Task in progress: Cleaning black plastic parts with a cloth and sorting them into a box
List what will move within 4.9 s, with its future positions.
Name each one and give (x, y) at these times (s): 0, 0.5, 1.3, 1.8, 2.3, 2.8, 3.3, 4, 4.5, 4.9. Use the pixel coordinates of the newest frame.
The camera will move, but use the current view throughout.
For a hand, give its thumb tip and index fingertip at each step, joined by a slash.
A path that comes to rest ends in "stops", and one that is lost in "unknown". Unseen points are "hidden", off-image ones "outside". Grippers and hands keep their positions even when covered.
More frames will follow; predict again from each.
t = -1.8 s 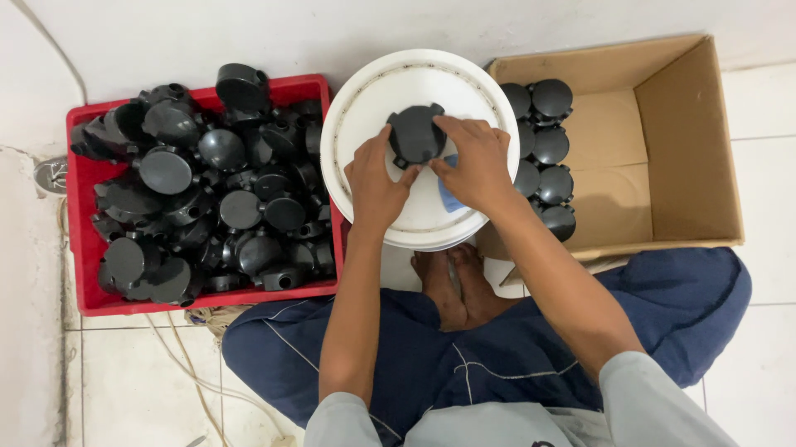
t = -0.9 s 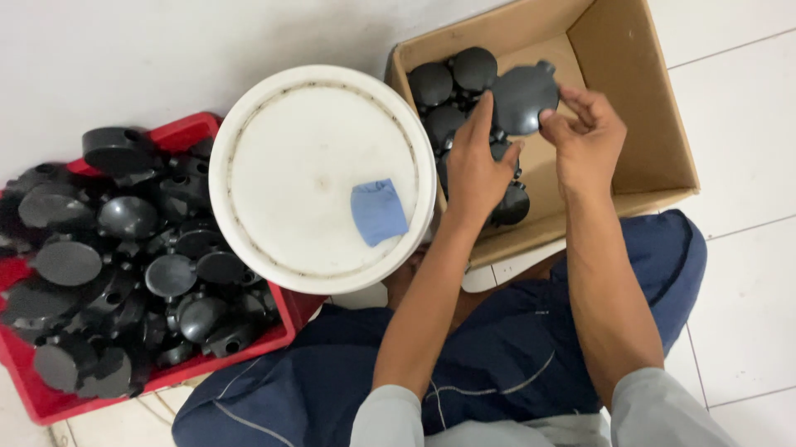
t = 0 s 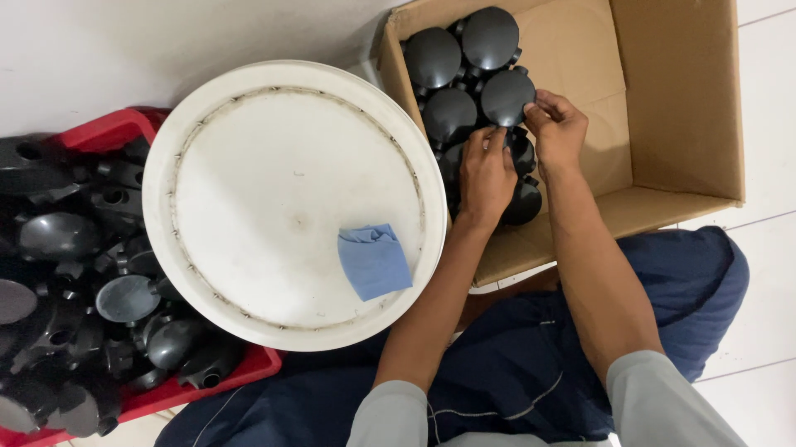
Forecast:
black round plastic junction box: hidden hidden hidden hidden hidden hidden hidden (165, 307) (83, 399) (147, 418)
left hand: (506, 146)/(503, 127) (514, 150)/(514, 131) (510, 156)/(510, 135) (515, 155)/(511, 124) (539, 157)/(553, 86) (213, 336)/(56, 343) (128, 384)/(10, 396) (183, 318)/(128, 314) (111, 401)/(36, 406) (195, 428)/(101, 421)
right hand: (526, 104)/(535, 92) (525, 109)/(534, 92) (518, 112)/(533, 86) (532, 111)/(545, 90) (561, 139)/(581, 81) (191, 343)/(43, 355) (102, 388)/(15, 378) (175, 306)/(170, 279) (112, 402)/(104, 364) (222, 413)/(180, 412)

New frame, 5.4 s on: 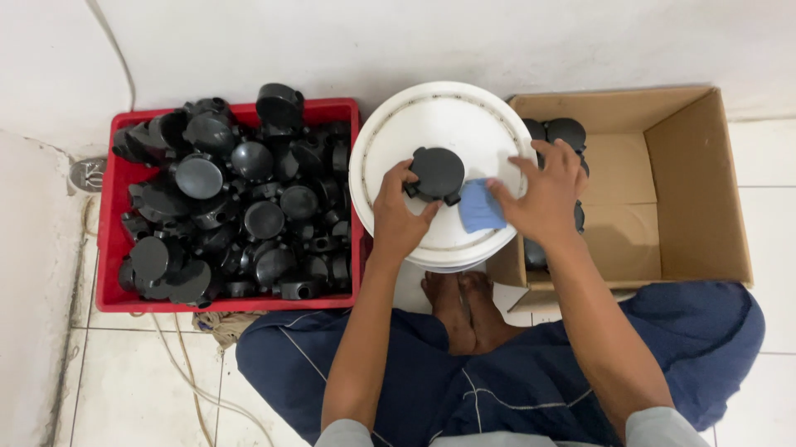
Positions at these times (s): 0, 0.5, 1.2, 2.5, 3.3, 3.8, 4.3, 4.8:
small blue cloth: (480, 206) (488, 162) (441, 163) (462, 190) (440, 162) (446, 158) (455, 167) (436, 170)
left hand: (438, 201)/(413, 179) (451, 211)/(417, 156) (449, 214)/(412, 156) (446, 213)/(410, 154) (445, 212)/(408, 154) (447, 212)/(409, 151) (447, 211)/(406, 151) (442, 209)/(407, 151)
right hand: (493, 183)/(513, 165) (485, 164)/(484, 151) (455, 181)/(436, 162) (474, 205)/(450, 194) (444, 187)/(425, 172) (456, 177)/(435, 160) (472, 188)/(450, 165) (445, 192)/(423, 183)

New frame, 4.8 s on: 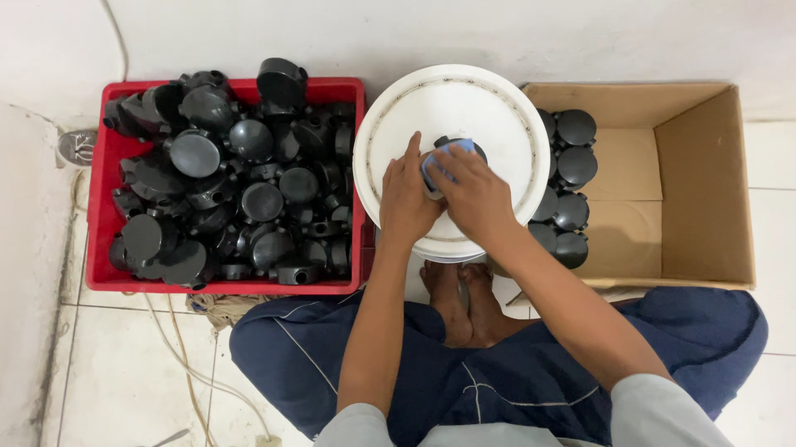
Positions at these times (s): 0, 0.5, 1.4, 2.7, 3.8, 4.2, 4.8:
small blue cloth: (444, 158) (479, 152) (461, 139) (507, 171) (494, 189) (501, 168) (479, 172)
left hand: (449, 198)/(417, 136) (459, 201)/(430, 139) (460, 198)/(426, 135) (469, 202)/(452, 152) (468, 193)/(437, 142) (458, 181)/(430, 143) (461, 184)/(428, 145)
right hand: (454, 180)/(432, 170) (495, 168)/(481, 150) (480, 147)/(458, 135) (509, 180)/(504, 159) (497, 203)/(484, 179) (505, 174)/(505, 157) (480, 185)/(476, 177)

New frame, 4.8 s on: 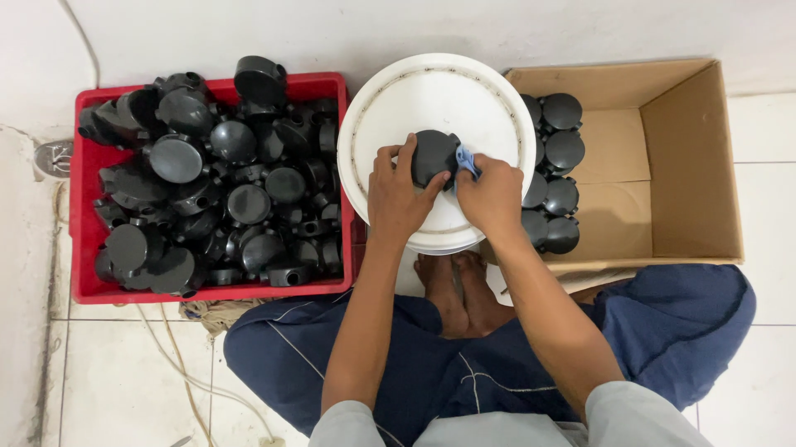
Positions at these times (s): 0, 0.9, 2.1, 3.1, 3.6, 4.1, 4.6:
small blue cloth: (466, 161) (466, 181) (468, 191) (458, 200) (459, 195) (474, 181) (478, 163)
left hand: (448, 175)/(412, 137) (450, 178)/(409, 140) (449, 172)/(413, 144) (453, 174)/(406, 169) (437, 171)/(427, 146) (430, 201)/(442, 149) (445, 190)/(428, 149)
right hand: (467, 175)/(464, 167) (474, 180)/(468, 180) (477, 204)/(466, 186) (462, 207)/(455, 207) (463, 211)/(452, 194) (486, 186)/(474, 170) (488, 167)/(470, 151)

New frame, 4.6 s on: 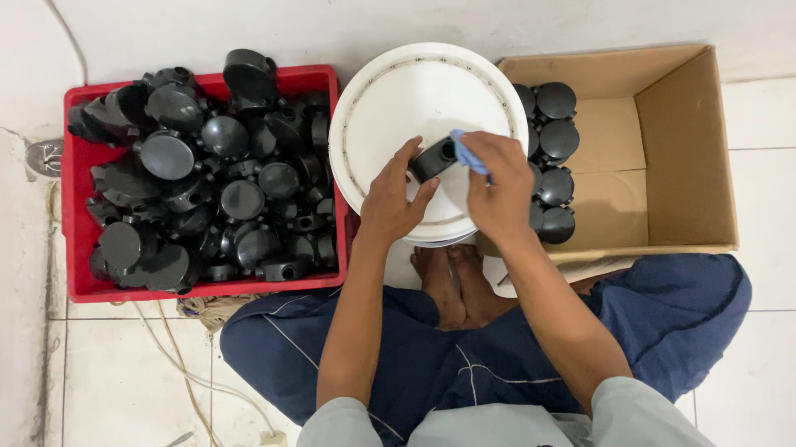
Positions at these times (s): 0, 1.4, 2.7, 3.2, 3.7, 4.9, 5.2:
small blue cloth: (468, 151) (476, 156) (493, 173) (509, 139) (491, 165) (517, 150) (498, 164)
left hand: (436, 180)/(418, 139) (432, 177)/(415, 146) (431, 184)/(433, 154) (431, 182)/(425, 151) (431, 181)/(434, 155) (433, 175)/(428, 146) (434, 176)/(419, 144)
right hand: (478, 155)/(459, 140) (485, 153)/(467, 139) (490, 169)/(479, 161) (518, 143)/(503, 134) (484, 165)/(479, 153) (510, 153)/(509, 145) (496, 155)/(485, 145)

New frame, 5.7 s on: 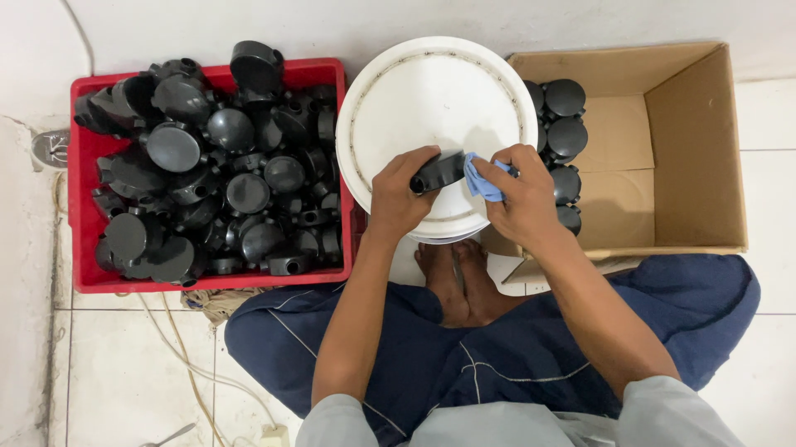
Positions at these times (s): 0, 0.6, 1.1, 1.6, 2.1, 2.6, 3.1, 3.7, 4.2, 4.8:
black round plastic junction box: (439, 171) (446, 163) (433, 154) (430, 157) (427, 158) (428, 157) (432, 157) (426, 157) (428, 155) (441, 151)
small blue cloth: (484, 178) (501, 161) (453, 158) (434, 145) (431, 139) (437, 137) (445, 137) (425, 137) (427, 129) (464, 126)
left hand: (442, 180)/(440, 150) (452, 187)/(434, 144) (443, 173)/(421, 130) (452, 193)/(423, 132) (445, 190)/(400, 118) (448, 189)/(399, 116) (448, 191)/(399, 114) (445, 188)/(396, 115) (452, 186)/(397, 115) (456, 182)/(419, 125)
right hand: (491, 176)/(476, 164) (495, 156)/(494, 155) (463, 172)/(449, 153) (443, 166)/(421, 155) (448, 161)/(424, 146) (450, 159)/(429, 143) (459, 154)/(437, 140) (441, 160)/(417, 148) (449, 154)/(418, 139) (492, 143)/(465, 127)

